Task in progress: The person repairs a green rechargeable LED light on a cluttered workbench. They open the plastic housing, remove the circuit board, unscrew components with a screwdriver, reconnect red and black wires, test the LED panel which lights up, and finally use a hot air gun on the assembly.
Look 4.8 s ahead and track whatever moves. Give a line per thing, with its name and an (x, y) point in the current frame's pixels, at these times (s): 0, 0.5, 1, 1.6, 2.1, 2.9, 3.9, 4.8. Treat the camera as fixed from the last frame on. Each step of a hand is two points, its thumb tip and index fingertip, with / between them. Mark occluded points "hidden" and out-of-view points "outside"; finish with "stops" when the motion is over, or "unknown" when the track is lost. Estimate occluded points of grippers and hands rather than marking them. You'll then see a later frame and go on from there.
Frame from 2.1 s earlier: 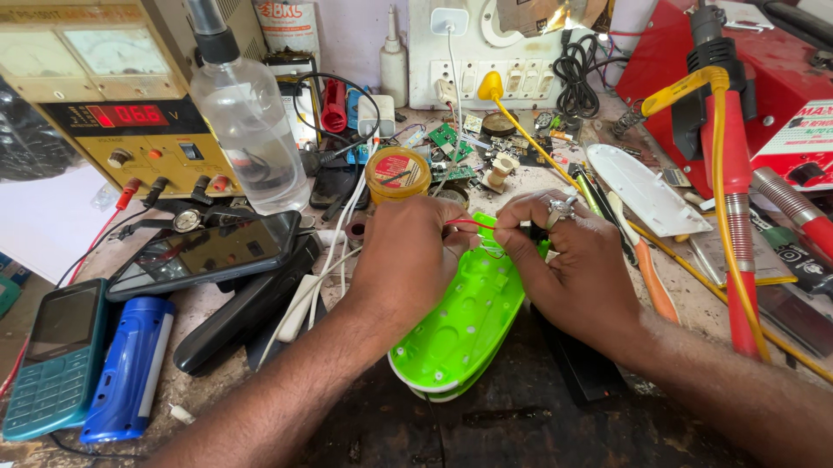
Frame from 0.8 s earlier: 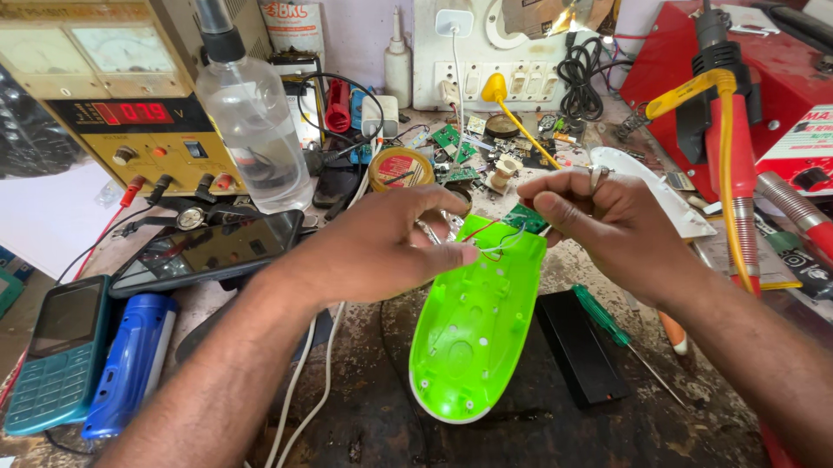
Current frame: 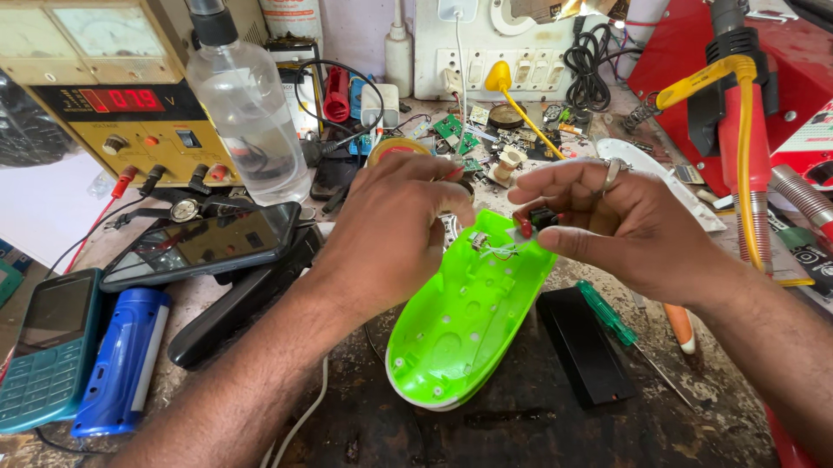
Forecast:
green plastic lamp housing: (466, 316) (468, 321) (461, 316) (456, 320) (443, 325) (457, 333) (458, 353) (458, 353)
small green circuit board with wires: (534, 221) (530, 221) (528, 226) (520, 230) (504, 225) (482, 222) hidden (491, 252)
black rectangular battery: (586, 346) (586, 346) (586, 346) (586, 346) (567, 350) (567, 200) (527, 224) (516, 221)
left hand: (434, 237)/(464, 213) (478, 246)/(489, 220) (494, 231)/(489, 222) (503, 205)/(502, 207) (506, 195)/(501, 193) (488, 194)/(489, 190) (505, 221)/(506, 215) (490, 209)/(487, 204)
right hand: (551, 237)/(528, 197) (547, 204)/(522, 201) (543, 202)/(522, 207) (554, 261)/(566, 219) (615, 409)/(578, 329) (582, 188)/(544, 182) (529, 253)/(522, 205) (528, 251)/(507, 191)

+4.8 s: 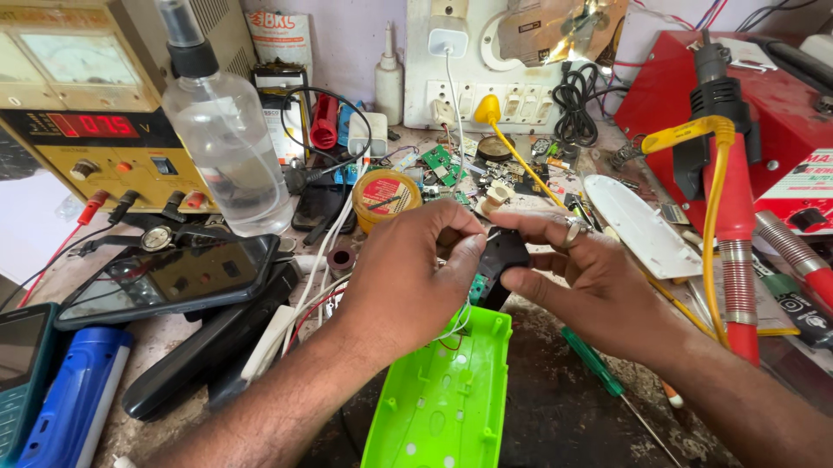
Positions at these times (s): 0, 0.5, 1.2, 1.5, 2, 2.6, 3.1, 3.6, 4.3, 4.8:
yellow soldering iron: (672, 135) (672, 135) (672, 135) (672, 135) (672, 135) (672, 135) (672, 135) (672, 135) (745, 99) (735, 138)
left hand: (477, 244)/(474, 238) (467, 250)/(464, 236) (479, 260)/(475, 247) (488, 266)/(483, 254) (495, 265)/(487, 254) (503, 266)/(495, 251) (496, 264)/(492, 256) (468, 237)/(469, 234) (470, 248)/(469, 238) (475, 245)/(474, 234)
right hand: (514, 286)/(495, 224) (586, 196)/(595, 157) (530, 285)/(538, 249) (522, 279)/(536, 245) (532, 267)/(531, 257) (538, 269)/(530, 253) (536, 267)/(534, 263) (653, 159)/(700, 154) (752, 125)/(758, 114) (826, 172)/(789, 174)

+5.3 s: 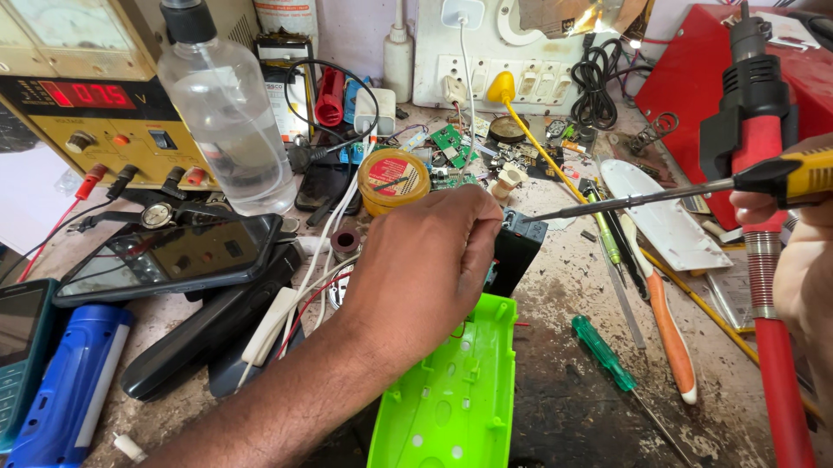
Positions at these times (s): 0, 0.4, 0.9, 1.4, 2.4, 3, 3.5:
yellow soldering iron: (742, 182) (732, 183) (724, 183) (731, 174) (722, 184) (712, 186) (715, 177)
right hand: (832, 193)/(765, 206) outside/(766, 202) (831, 179)/(764, 200) (797, 167)/(756, 186) (795, 173)/(758, 192) (787, 175)/(745, 195) (791, 185)/(734, 216)

